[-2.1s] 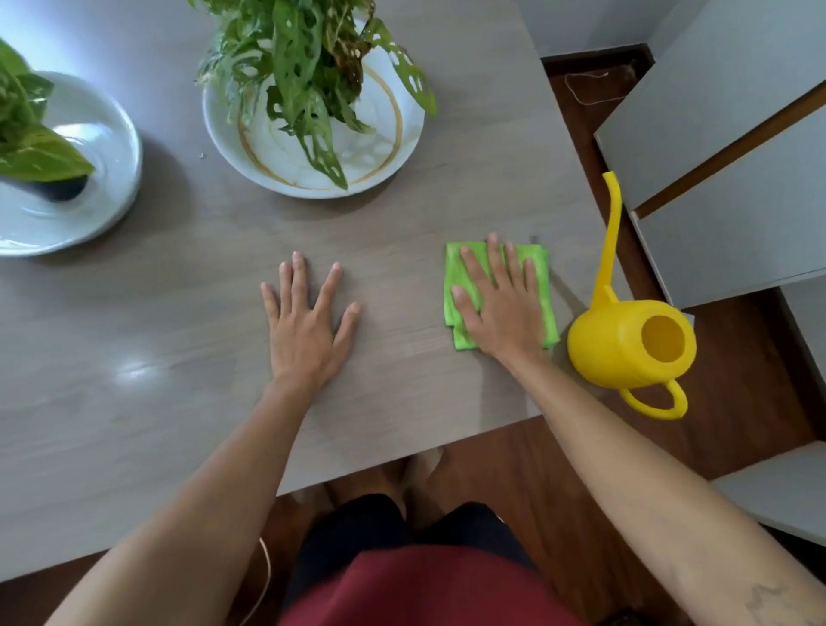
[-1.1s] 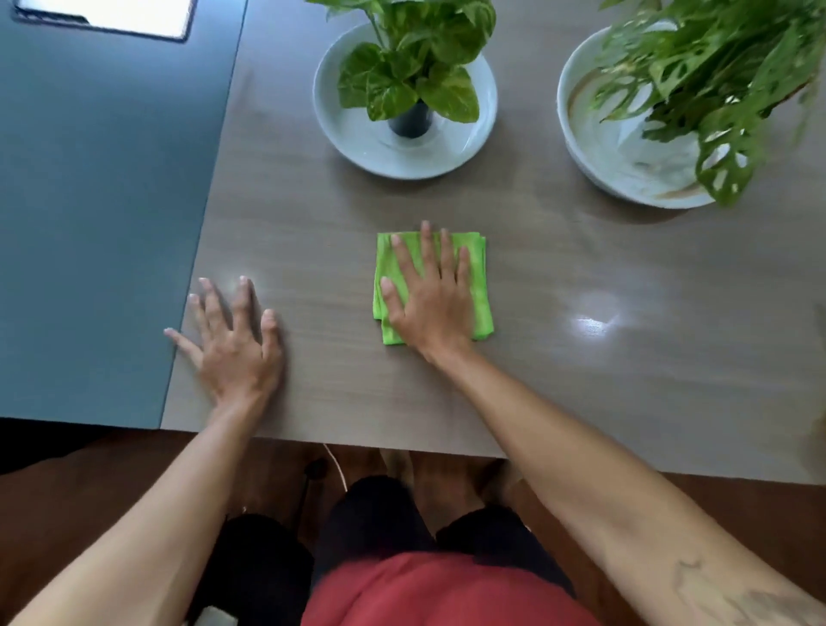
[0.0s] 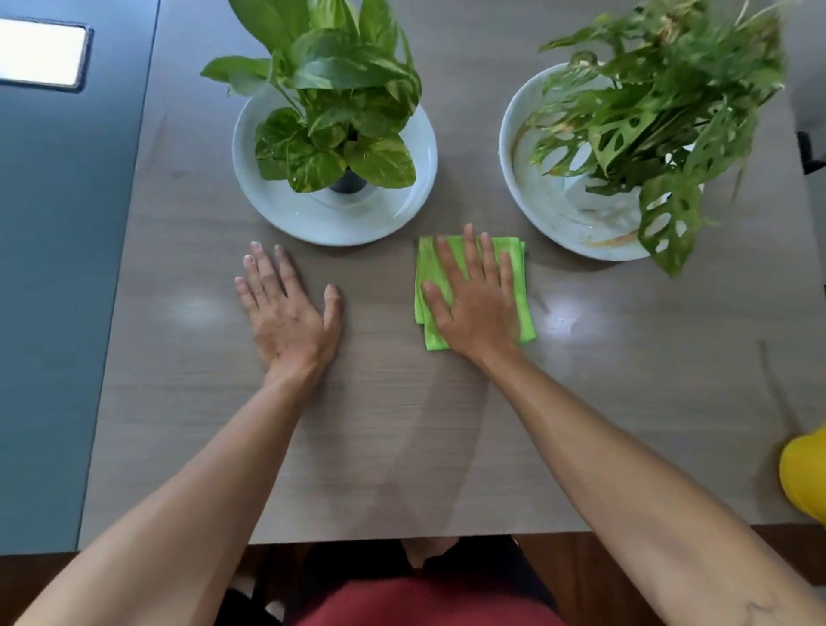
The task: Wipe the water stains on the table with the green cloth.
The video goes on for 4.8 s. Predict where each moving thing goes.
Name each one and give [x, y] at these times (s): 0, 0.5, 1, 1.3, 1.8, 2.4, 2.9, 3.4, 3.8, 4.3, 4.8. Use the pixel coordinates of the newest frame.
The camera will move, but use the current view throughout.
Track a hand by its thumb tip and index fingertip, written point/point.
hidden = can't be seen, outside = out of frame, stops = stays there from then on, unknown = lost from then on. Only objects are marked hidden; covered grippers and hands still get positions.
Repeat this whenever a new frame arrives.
folded green cloth: [474, 292] [463, 190] [459, 173] [464, 241] [572, 324] [568, 338] [765, 301] [672, 312] [751, 382] [688, 316] [711, 457]
left hand: [326, 287]/[271, 252] [326, 288]/[270, 252] [326, 287]/[271, 252] [326, 287]/[271, 253] [326, 288]/[271, 252] [470, 298]/[447, 269] [556, 302]/[525, 256] [563, 302]/[526, 255] [562, 304]/[527, 256] [559, 303]/[525, 257] [548, 399]/[514, 346]
right hand: [431, 282]/[446, 240] [426, 181]/[445, 137] [426, 161]/[443, 123] [432, 233]/[447, 192] [537, 307]/[559, 270] [534, 325]/[552, 285] [744, 279]/[774, 258] [647, 290]/[671, 263] [733, 353]/[765, 338] [658, 298]/[678, 269] [671, 438]/[691, 399]

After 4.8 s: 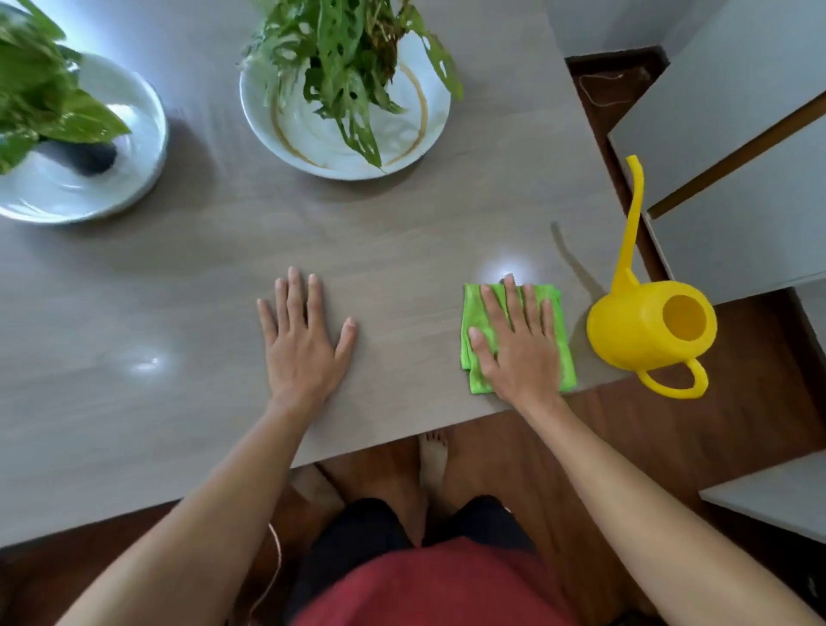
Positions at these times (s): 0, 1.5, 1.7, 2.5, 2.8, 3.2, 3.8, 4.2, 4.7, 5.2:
folded green cloth: [518, 338] [4, 364] outside outside [5, 411] [242, 321] [316, 293] [320, 246] [236, 193] [227, 115]
left hand: [347, 323]/[307, 282] outside outside outside outside [49, 293]/[20, 274] [106, 274]/[53, 254] stops
right hand: [478, 331]/[492, 290] outside outside outside outside [198, 331]/[201, 281] [276, 296]/[282, 252] [280, 236]/[308, 198] [190, 190]/[211, 151] [187, 121]/[191, 76]

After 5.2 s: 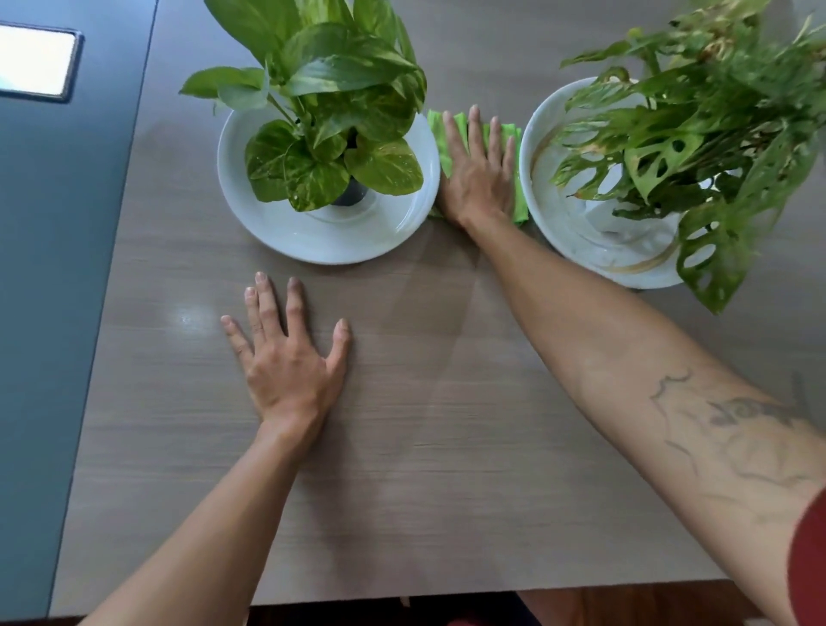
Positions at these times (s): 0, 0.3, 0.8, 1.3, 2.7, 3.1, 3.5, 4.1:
folded green cloth: [476, 168] [484, 255] [638, 359] [750, 286] [570, 455] [563, 451] [506, 450] [256, 475]
left hand: [336, 322]/[285, 283] [341, 324]/[289, 284] [512, 358]/[481, 307] [556, 354]/[527, 306] [535, 425]/[503, 374] [600, 456]/[576, 398] [547, 460]/[529, 400] [299, 476]/[272, 411]
right hand: [436, 165]/[453, 119] [440, 243]/[461, 201] [599, 338]/[622, 303] [725, 262]/[750, 239] [619, 414]/[632, 373] [649, 409]/[655, 372] [610, 408]/[635, 371] [550, 427]/[572, 384]

